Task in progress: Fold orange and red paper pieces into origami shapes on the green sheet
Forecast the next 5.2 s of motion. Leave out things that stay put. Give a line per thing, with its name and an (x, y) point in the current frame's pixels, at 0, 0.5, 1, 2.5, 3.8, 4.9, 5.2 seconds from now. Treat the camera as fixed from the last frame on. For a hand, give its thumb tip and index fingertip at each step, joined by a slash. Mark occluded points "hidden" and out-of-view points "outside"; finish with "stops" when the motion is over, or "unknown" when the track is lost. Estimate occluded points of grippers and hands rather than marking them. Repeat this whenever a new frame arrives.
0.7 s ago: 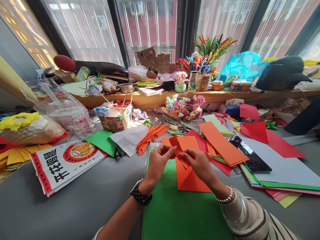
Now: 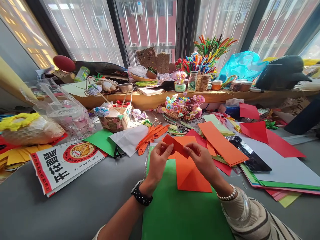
left hand: (173, 146)/(172, 148) (178, 151)/(180, 152) (172, 146)/(172, 147) (167, 146)/(169, 142) (168, 147)/(171, 147) (171, 150)/(175, 149) (168, 148)/(171, 141)
right hand: (185, 147)/(183, 152) (184, 151)/(181, 153) (195, 144)/(193, 145) (196, 146)/(192, 147) (194, 147)/(190, 148) (188, 150)/(185, 151) (188, 150)/(184, 151)

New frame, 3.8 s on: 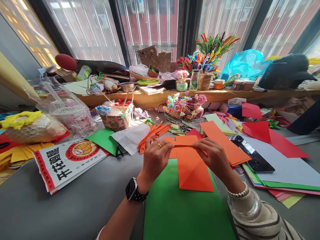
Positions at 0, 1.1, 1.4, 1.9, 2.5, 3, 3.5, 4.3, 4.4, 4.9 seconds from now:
small folded orange paper: (182, 146) (181, 147) (179, 146) (184, 146) (182, 150) (179, 144) (186, 154) (187, 154) (186, 155) (183, 163)
left hand: (170, 146)/(173, 146) (173, 149)/(177, 148) (171, 146)/(173, 139) (174, 150)/(177, 149) (175, 150)/(179, 147) (175, 146)/(175, 145) (188, 158)/(188, 152) (187, 156)/(189, 150) (184, 152)/(187, 150) (181, 150)/(183, 150)
right hand: (196, 147)/(192, 147) (190, 149)/(187, 150) (190, 150)/(186, 150) (195, 146)/(192, 141) (188, 151)/(185, 152) (196, 143)/(192, 141) (187, 151)/(181, 146) (190, 147)/(184, 151) (188, 148)/(184, 153) (187, 150)/(185, 148)

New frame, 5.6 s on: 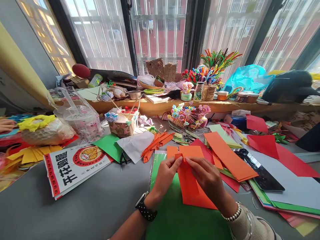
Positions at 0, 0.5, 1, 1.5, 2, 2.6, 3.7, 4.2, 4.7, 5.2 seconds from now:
small folded orange paper: (186, 175) (187, 176) (185, 176) (186, 185) (185, 185) (182, 185) (181, 180) (178, 156) (182, 151) (185, 153)
left hand: (183, 159)/(181, 170) (184, 160)/(183, 167) (184, 161)/(184, 158) (189, 170)/(184, 156) (191, 170)/(184, 156) (188, 170)/(183, 156) (190, 171)/(182, 157) (188, 163)/(184, 158) (184, 161)/(176, 151) (186, 163)/(176, 151)
right hand: (193, 167)/(185, 160) (192, 168)/(184, 160) (192, 167)/(184, 162) (190, 164)/(188, 169) (189, 164)/(188, 169) (188, 165)/(190, 173) (191, 163)/(194, 169) (190, 162)/(194, 168) (191, 163)/(191, 169) (190, 170)/(187, 170)

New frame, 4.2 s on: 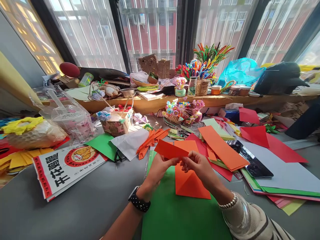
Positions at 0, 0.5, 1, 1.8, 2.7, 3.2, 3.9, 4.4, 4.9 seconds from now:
small folded orange paper: (171, 151) (176, 146) (179, 147) (182, 147) (178, 147) (179, 147) (178, 147) stops
left hand: (181, 157)/(178, 153) (178, 155)/(170, 147) (179, 157)/(170, 146) (184, 165)/(175, 149) (185, 163)/(177, 149) (185, 163)/(178, 149) (184, 164)/(177, 151) (183, 162)/(177, 151) (181, 159)/(172, 149)
right hand: (183, 156)/(188, 162) (184, 157)/(185, 163) (184, 163)/(181, 164) (183, 159)/(184, 162) (182, 159)/(180, 164) (182, 159)/(179, 163) (183, 158)/(183, 164) (183, 158)/(182, 164) (185, 155)/(183, 159)

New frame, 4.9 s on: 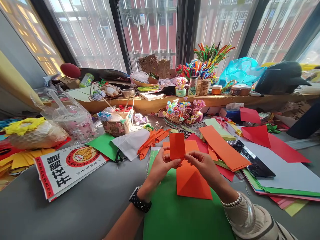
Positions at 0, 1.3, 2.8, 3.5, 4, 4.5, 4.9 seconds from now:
small folded orange paper: (177, 147) (173, 151) (184, 164) (184, 170) (181, 171) stops
left hand: (183, 159)/(173, 150) (184, 160)/(176, 150) (188, 165)/(187, 156) (181, 156)/(184, 163) (179, 155)/(183, 155) stops
right hand: (186, 155)/(184, 160) (179, 165)/(185, 172) (186, 157)/(188, 160) (190, 158)/(185, 156) (189, 161)/(183, 158) (189, 160)/(183, 158) (188, 162)/(179, 158)

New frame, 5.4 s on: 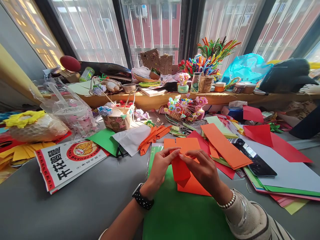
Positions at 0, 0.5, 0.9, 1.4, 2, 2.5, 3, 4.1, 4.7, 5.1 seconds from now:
small folded orange paper: (181, 168) (179, 168) (176, 168) (178, 164) (179, 166) (179, 167) (180, 168) (179, 170) (183, 142) (178, 144)
left hand: (179, 150)/(180, 148) (180, 151)/(176, 143) (183, 152)/(178, 145) (181, 155)/(176, 147) (183, 156)/(177, 148) (184, 158)/(179, 148) (186, 160)/(179, 151) (185, 158)/(176, 150) (179, 149)/(173, 144) (180, 152)/(173, 144)
right hand: (189, 159)/(179, 157) (187, 154)/(186, 157) (183, 158)/(182, 163) (185, 156)/(185, 161) (184, 157)/(187, 163) (185, 158)/(188, 163) (186, 154)/(186, 160) (185, 154)/(192, 165) (191, 149)/(194, 154) (188, 150)/(188, 160)

